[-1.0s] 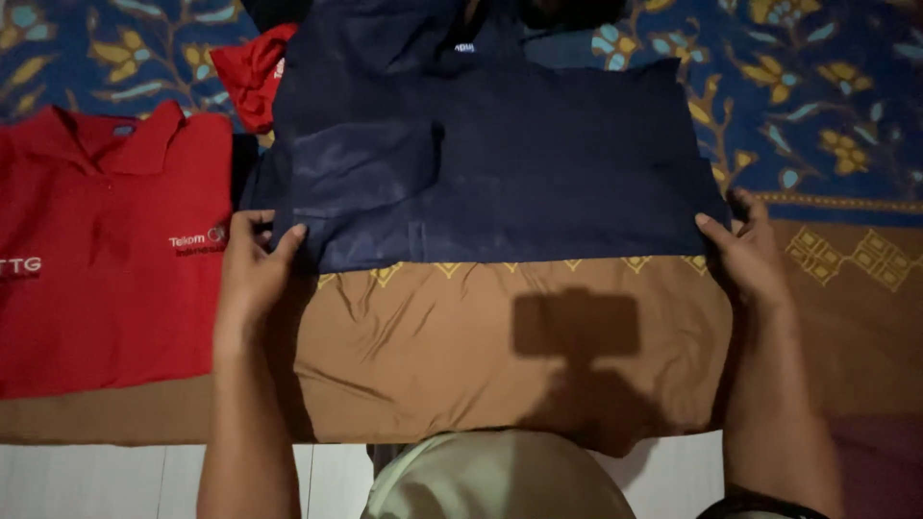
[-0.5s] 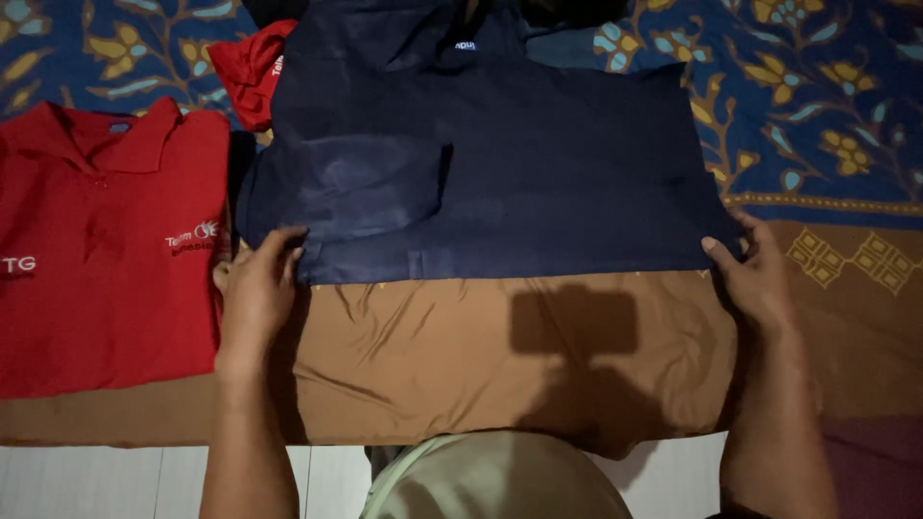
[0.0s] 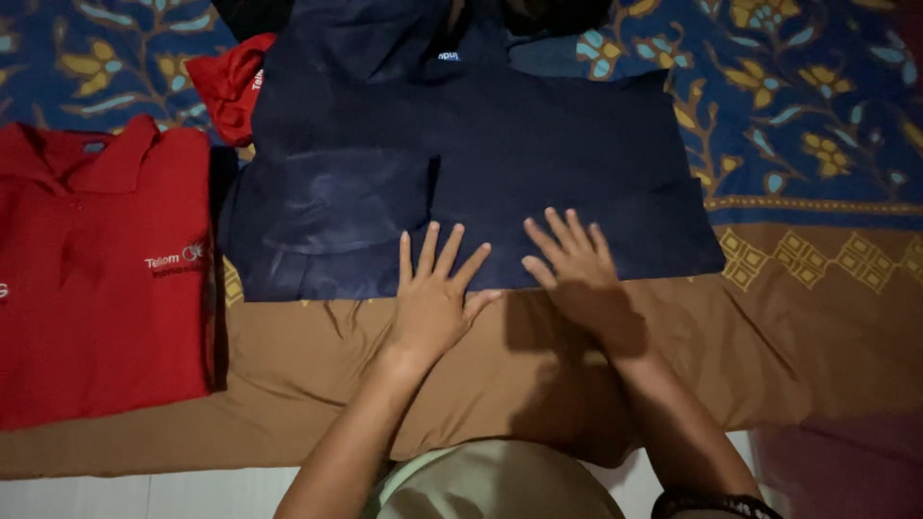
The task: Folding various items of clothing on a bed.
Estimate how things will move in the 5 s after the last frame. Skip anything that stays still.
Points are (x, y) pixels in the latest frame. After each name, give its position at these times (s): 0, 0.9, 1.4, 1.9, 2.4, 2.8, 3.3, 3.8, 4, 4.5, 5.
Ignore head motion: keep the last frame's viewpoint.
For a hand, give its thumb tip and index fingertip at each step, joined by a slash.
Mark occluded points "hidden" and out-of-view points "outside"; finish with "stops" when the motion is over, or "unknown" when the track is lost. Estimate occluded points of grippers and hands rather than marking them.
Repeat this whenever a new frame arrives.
left hand: (496, 294)/(486, 244) (315, 275)/(283, 260) (298, 273)/(254, 243) (303, 274)/(249, 242) (302, 272)/(273, 236) (301, 270)/(285, 243) (327, 271)/(327, 240) (447, 200)/(434, 152) (420, 164)/(403, 120) (356, 65)/(325, 39) (328, 23)/(305, 15)
right hand: (537, 258)/(544, 217) (379, 160)/(408, 150) (404, 127)/(415, 82) (386, 165)/(373, 127) (445, 267)/(431, 243) (435, 297)/(420, 281) (475, 272)/(463, 234) (574, 157)/(591, 122) (602, 125)/(620, 91) (609, 115)/(614, 78) (609, 113)/(628, 96)

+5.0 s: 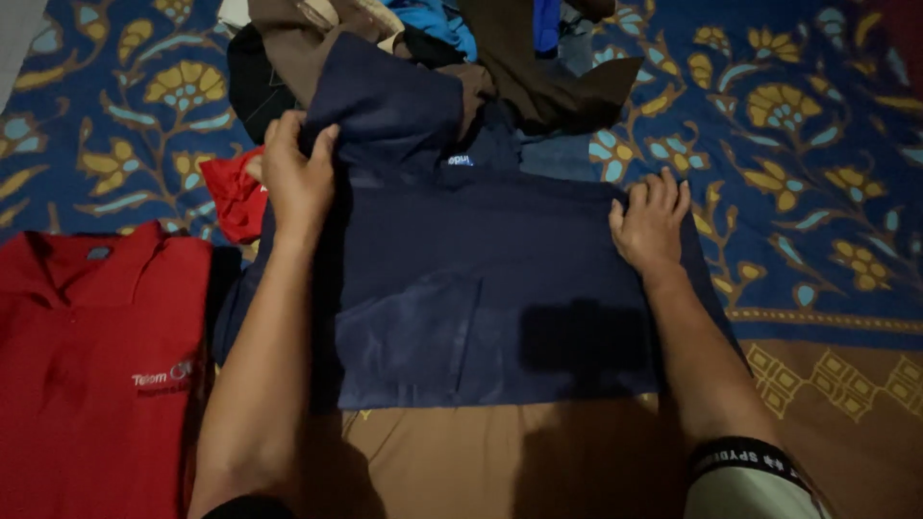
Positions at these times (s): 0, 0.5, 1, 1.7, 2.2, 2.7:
navy blue shirt: (473, 281) (462, 284) (470, 328) (489, 335) stops
left hand: (334, 135)/(312, 127) (292, 201)/(291, 192) (285, 312)/(280, 303) (319, 304)/(299, 294) (378, 320)/(313, 260) (321, 292)/(304, 264)
right hand: (615, 206)/(634, 189) (644, 212)/(658, 209) (663, 302)/(655, 289) (640, 293)/(639, 270) (611, 288)/(652, 250) (408, 290)/(432, 249)

